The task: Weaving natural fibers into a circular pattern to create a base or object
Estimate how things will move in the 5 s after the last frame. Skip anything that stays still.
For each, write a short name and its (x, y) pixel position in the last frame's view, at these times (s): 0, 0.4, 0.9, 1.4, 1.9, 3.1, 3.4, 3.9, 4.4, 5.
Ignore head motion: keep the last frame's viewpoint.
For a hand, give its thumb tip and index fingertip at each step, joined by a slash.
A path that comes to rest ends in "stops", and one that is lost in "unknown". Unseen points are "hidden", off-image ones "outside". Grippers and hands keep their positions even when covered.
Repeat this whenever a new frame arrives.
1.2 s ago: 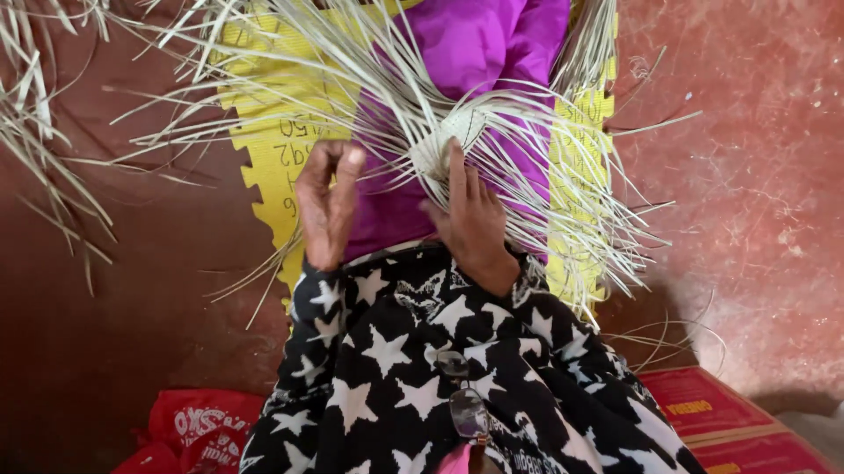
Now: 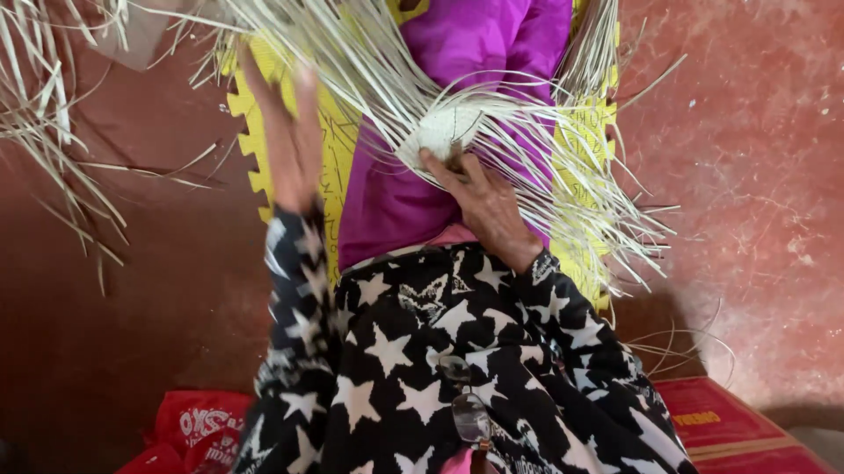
round woven fiber base with long loose strands: (442, 134) (447, 133) (437, 134) (431, 138) (415, 147) (441, 131) (447, 127) (458, 126) (473, 133) hidden
bundle of pale fiber strips: (589, 50) (589, 50) (589, 50) (589, 50) (589, 50) (589, 50) (589, 50) (665, 8) outside (657, 12)
left hand: (314, 68)/(253, 40) (434, 147)/(411, 128) (429, 136)/(418, 121) (418, 141)/(410, 130) (411, 146)/(392, 133) (426, 126)/(414, 117) (425, 128)/(415, 121) (443, 127)/(414, 86) (491, 110)/(487, 87) (566, 52)/(571, 39)
right hand: (456, 180)/(427, 157) (426, 211)/(424, 162) (435, 150)/(452, 105) (417, 142)/(450, 94) (389, 74)/(427, 118) (551, 105)/(543, 117) (566, 68)/(636, 49) (652, 7)/(652, 2) outside outside

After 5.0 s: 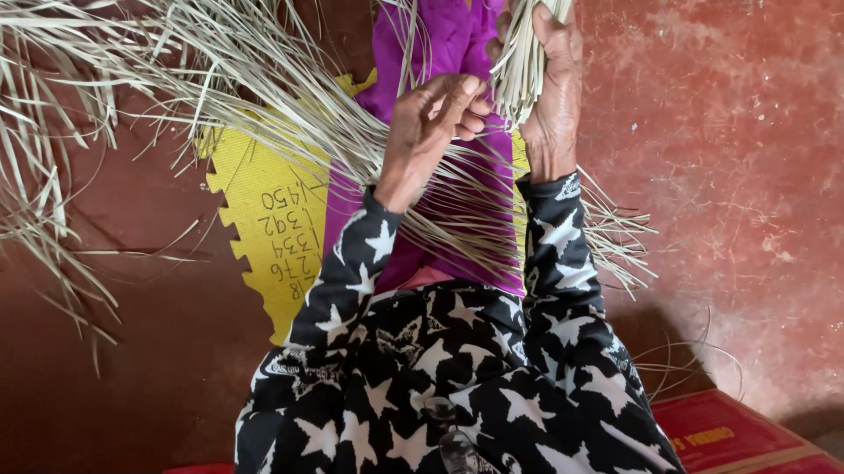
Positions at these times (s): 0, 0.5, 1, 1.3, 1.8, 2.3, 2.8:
bundle of pale fiber strips: (524, 55) (519, 58) (541, 58) (544, 56) (554, 53) (543, 50) (471, 47)
left hand: (472, 95)/(479, 84) (487, 80)/(481, 41) (504, 95)/(509, 80) (520, 94)/(511, 85) (516, 97)/(518, 87) (498, 96)/(496, 86) (358, 162)/(361, 160)
right hand: (538, 17)/(536, 6) (532, 28)/outside (567, 33)/outside (553, 30)/outside (573, 18)/outside (574, 20)/outside (502, 39)/(497, 41)

